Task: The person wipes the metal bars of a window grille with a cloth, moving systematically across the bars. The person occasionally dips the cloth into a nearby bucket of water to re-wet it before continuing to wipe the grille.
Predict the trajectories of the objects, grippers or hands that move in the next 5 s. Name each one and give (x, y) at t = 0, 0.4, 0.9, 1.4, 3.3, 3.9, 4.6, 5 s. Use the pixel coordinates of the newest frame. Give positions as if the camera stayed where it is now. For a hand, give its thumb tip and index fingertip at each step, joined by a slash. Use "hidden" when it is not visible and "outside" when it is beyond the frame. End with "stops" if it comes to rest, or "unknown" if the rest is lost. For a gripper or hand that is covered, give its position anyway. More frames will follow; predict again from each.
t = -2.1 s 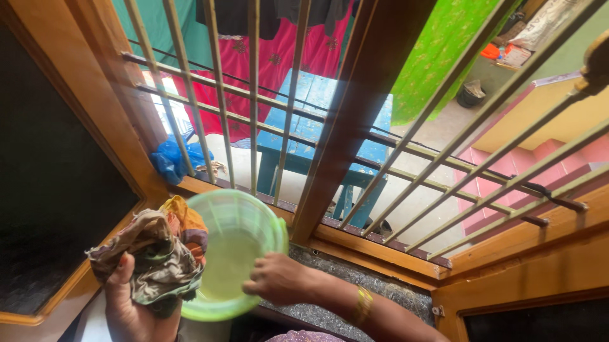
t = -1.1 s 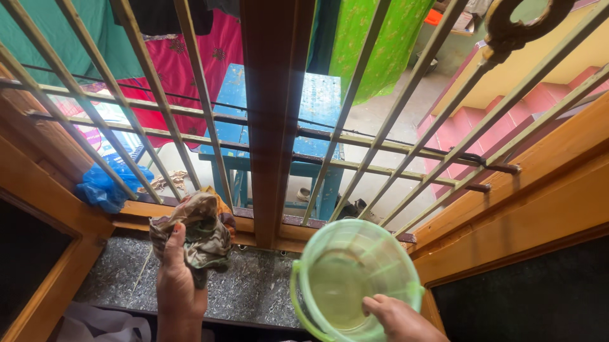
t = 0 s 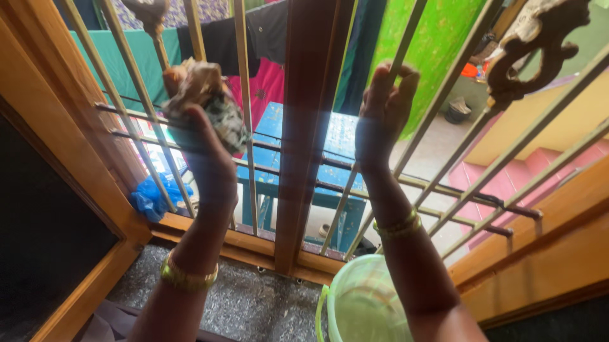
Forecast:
crumpled multicoloured cloth: (207, 103) (261, 65) (262, 44) (262, 23) hidden (125, 3) (193, 77) (173, 105)
left hand: (206, 122)/(180, 98) (248, 53)/(229, 31) outside outside outside (185, 1)/outside (205, 105)/(177, 79) (165, 107)/(120, 91)
right hand: (380, 69)/(383, 67) (379, 73)/(376, 76) (369, 76)/(371, 78) (365, 75)/(372, 77) (357, 78)/(368, 75) (356, 81)/(368, 76) (355, 83)/(369, 77) (352, 84)/(367, 78)

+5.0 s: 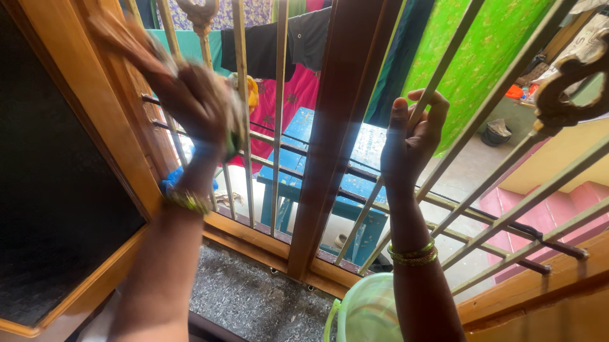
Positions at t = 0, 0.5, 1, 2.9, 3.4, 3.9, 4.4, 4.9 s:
crumpled multicoloured cloth: (221, 103) (223, 85) (225, 67) hidden hidden (192, 89) (196, 94) (205, 111)
right hand: (398, 101)/(414, 97) (401, 105)/(416, 99) (406, 104)/(417, 101) (403, 109)/(416, 107) stops

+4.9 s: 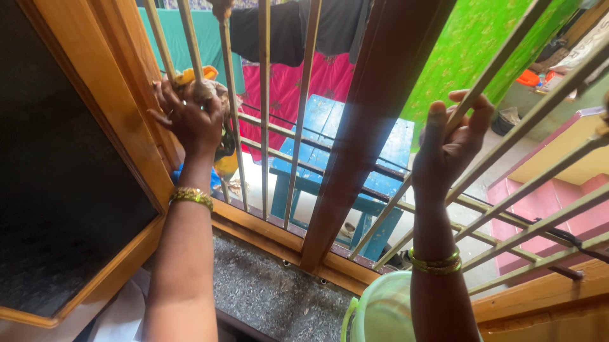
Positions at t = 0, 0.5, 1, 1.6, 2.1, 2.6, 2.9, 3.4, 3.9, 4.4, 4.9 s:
crumpled multicoloured cloth: (213, 103) (212, 103) (211, 100) (214, 136) (230, 207) (230, 221) (231, 214) (153, 46) (173, 73) (183, 114) (203, 126)
left hand: (211, 96)/(192, 90) (212, 95)/(188, 95) (206, 100)/(188, 101) (240, 159)/(209, 137) (234, 235)/(223, 211) (237, 240)/(223, 224) (219, 202)/(221, 206) (170, 49)/(111, 35) (204, 98)/(177, 79) (203, 124)/(171, 112) (221, 133)/(207, 114)

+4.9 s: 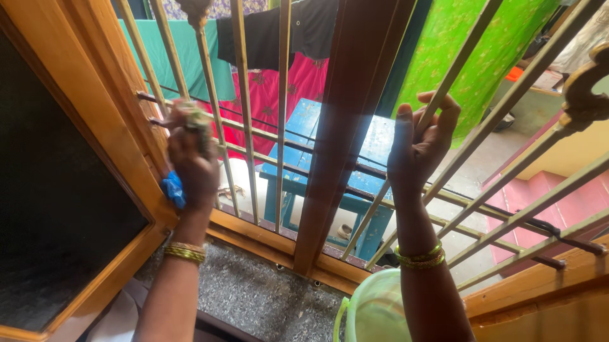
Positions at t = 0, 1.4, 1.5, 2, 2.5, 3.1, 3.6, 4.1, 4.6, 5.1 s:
crumpled multicoloured cloth: (192, 125) (196, 88) (193, 87) (194, 93) (208, 87) (239, 103) (234, 99) (237, 129) (244, 183) (242, 69)
left hand: (210, 131)/(196, 113) (206, 97)/(184, 99) (200, 106)/(194, 104) (202, 109)/(197, 110) (230, 100)/(211, 82) (254, 107)/(231, 87) (252, 116)/(241, 110) (247, 119)/(231, 108) (255, 178)/(248, 172) (266, 87)/(253, 70)
right hand: (406, 104)/(424, 98) (262, 147)/(273, 117) (252, 136)/(275, 104) (250, 116)/(274, 99) (251, 116)/(275, 102) (258, 116)/(280, 95) (255, 116)/(281, 92) (249, 118)/(279, 92) (254, 115)/(284, 89) (276, 117)/(286, 87)

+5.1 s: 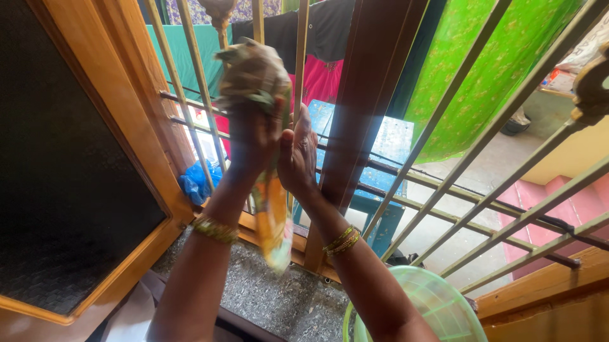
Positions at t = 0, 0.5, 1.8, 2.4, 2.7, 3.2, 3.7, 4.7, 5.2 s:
crumpled multicoloured cloth: (255, 85) (264, 111) (256, 139) (245, 117) (256, 115) (260, 138) (263, 144) (256, 138) (256, 144)
left hand: (278, 102)/(266, 85) (286, 129)/(283, 114) (271, 145)/(263, 146) (260, 134)/(256, 110) (284, 133)/(267, 107) (286, 136)/(289, 129) (289, 146)/(291, 130) (278, 154)/(278, 145) (276, 157)/(278, 144)
right hand: (288, 131)/(297, 101) (286, 137)/(296, 102) (273, 138)/(300, 107) (277, 136)/(296, 106) (281, 139)/(299, 105) (271, 140)/(299, 106) (275, 139)/(299, 103) stops

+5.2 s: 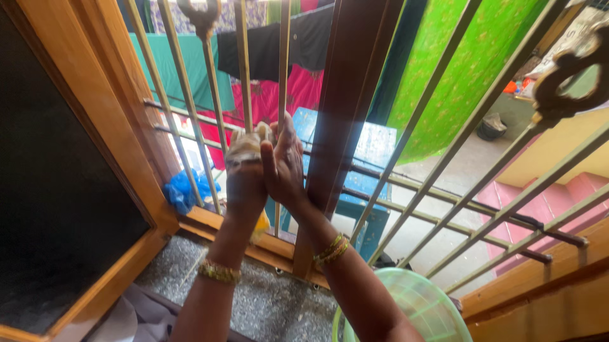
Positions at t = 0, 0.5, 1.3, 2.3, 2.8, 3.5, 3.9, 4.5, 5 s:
crumpled multicoloured cloth: (247, 147) (251, 171) (241, 165) (239, 160) (219, 160) (214, 146) (218, 144) (215, 147) (194, 162)
left hand: (267, 160)/(269, 147) (274, 169)/(273, 164) (261, 176)/(246, 149) (262, 159)/(249, 141) (248, 167)/(249, 158) (245, 143)/(240, 148) (239, 139)/(226, 134) (235, 145)/(229, 147) (205, 152)/(196, 154)
right hand: (267, 145)/(285, 111) (264, 142)/(285, 109) (263, 145)/(285, 112) (263, 146)/(290, 111) (262, 145)/(290, 111) (261, 151)/(295, 114) (260, 155)/(294, 116) (255, 158)/(296, 122) (251, 162)/(292, 123)

